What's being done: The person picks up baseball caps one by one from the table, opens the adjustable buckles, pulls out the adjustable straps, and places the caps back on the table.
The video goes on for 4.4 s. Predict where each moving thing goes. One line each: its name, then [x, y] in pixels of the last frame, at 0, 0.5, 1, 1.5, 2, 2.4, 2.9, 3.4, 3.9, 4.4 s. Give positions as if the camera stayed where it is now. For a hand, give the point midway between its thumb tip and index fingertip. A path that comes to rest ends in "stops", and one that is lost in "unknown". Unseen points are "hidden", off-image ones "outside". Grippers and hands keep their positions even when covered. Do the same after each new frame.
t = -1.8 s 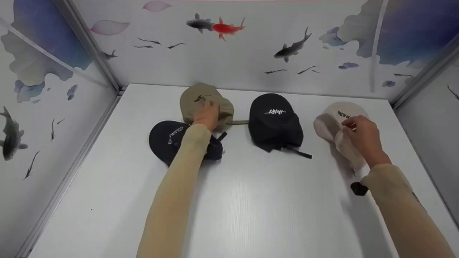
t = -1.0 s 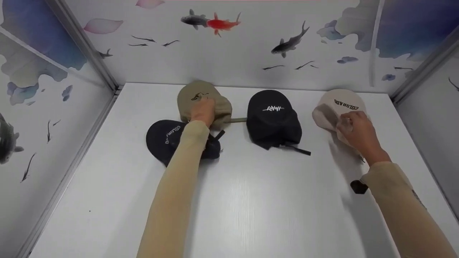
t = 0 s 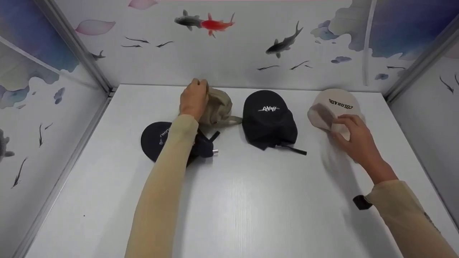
khaki baseball cap: [208, 106] [214, 101] [218, 98] [228, 101] [235, 108] [245, 116] [252, 123] [252, 127] [252, 133] [253, 133]
left hand: [211, 92] [214, 84] [218, 78] [227, 80] [235, 86] [244, 92] [252, 100] [255, 104] [257, 113] [251, 122]
right hand: [335, 129] [333, 131] [328, 130] [317, 130] [302, 128] [284, 133] [275, 146] [276, 150] [273, 146] [274, 141]

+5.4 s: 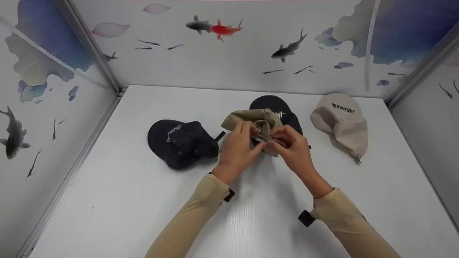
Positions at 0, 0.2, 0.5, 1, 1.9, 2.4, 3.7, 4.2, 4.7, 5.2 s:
left hand: [263, 138] [263, 139] [261, 138] [258, 138] [249, 136] [247, 138] [251, 140] [251, 133] stops
right hand: [272, 139] [271, 141] [269, 142] [266, 143] [264, 144] [264, 144] [264, 141] [266, 136] [265, 136] [262, 139]

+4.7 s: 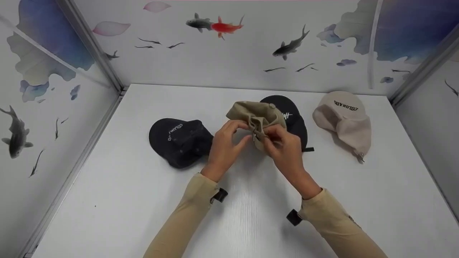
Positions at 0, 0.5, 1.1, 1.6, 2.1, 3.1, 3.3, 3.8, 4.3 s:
left hand: [254, 132] [251, 134] [247, 133] [241, 131] [237, 129] [241, 130] [243, 130] [248, 131] [246, 134]

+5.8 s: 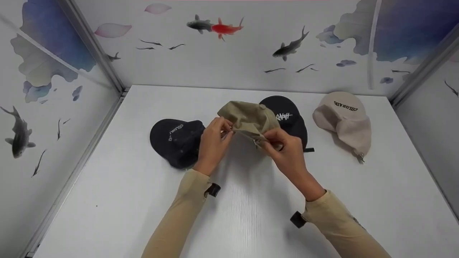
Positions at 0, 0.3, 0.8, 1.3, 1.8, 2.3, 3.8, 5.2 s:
left hand: [235, 132] [233, 132] [245, 136] [253, 138] [255, 139] [253, 143] [239, 136] [245, 125]

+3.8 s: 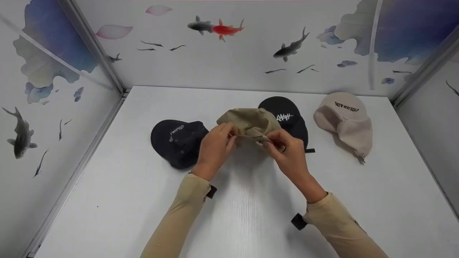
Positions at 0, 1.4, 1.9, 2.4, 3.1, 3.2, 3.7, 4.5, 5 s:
khaki baseball cap: [250, 127] [252, 131] [251, 137] [250, 140] [249, 131] [246, 125] [234, 112] [239, 119] [230, 104]
left hand: [240, 137] [246, 125] [253, 122] [254, 126] [245, 107] [243, 101] [233, 90] [233, 98] [225, 85]
right hand: [268, 142] [269, 144] [263, 149] [260, 153] [277, 139] [281, 137] [286, 137] [276, 135] [292, 137]

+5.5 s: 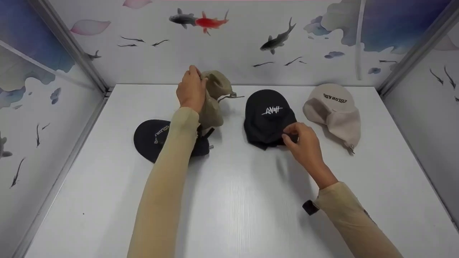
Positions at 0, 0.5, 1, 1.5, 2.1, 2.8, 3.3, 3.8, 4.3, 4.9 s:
khaki baseball cap: [212, 97] [211, 106] [208, 106] stops
black cap with white graffiti logo: [270, 119] [270, 119] [270, 119] [270, 119] [269, 119] [268, 123] [268, 127] [267, 130] [265, 136] [264, 142]
left hand: [208, 79] [201, 99] [195, 105] [200, 109] [207, 110] [228, 114] [241, 132] [247, 146] [252, 144] [255, 138]
right hand: [287, 134] [289, 134] [288, 131] [281, 137] [283, 140] [283, 138] [282, 136] [280, 136] [278, 134] [276, 133]

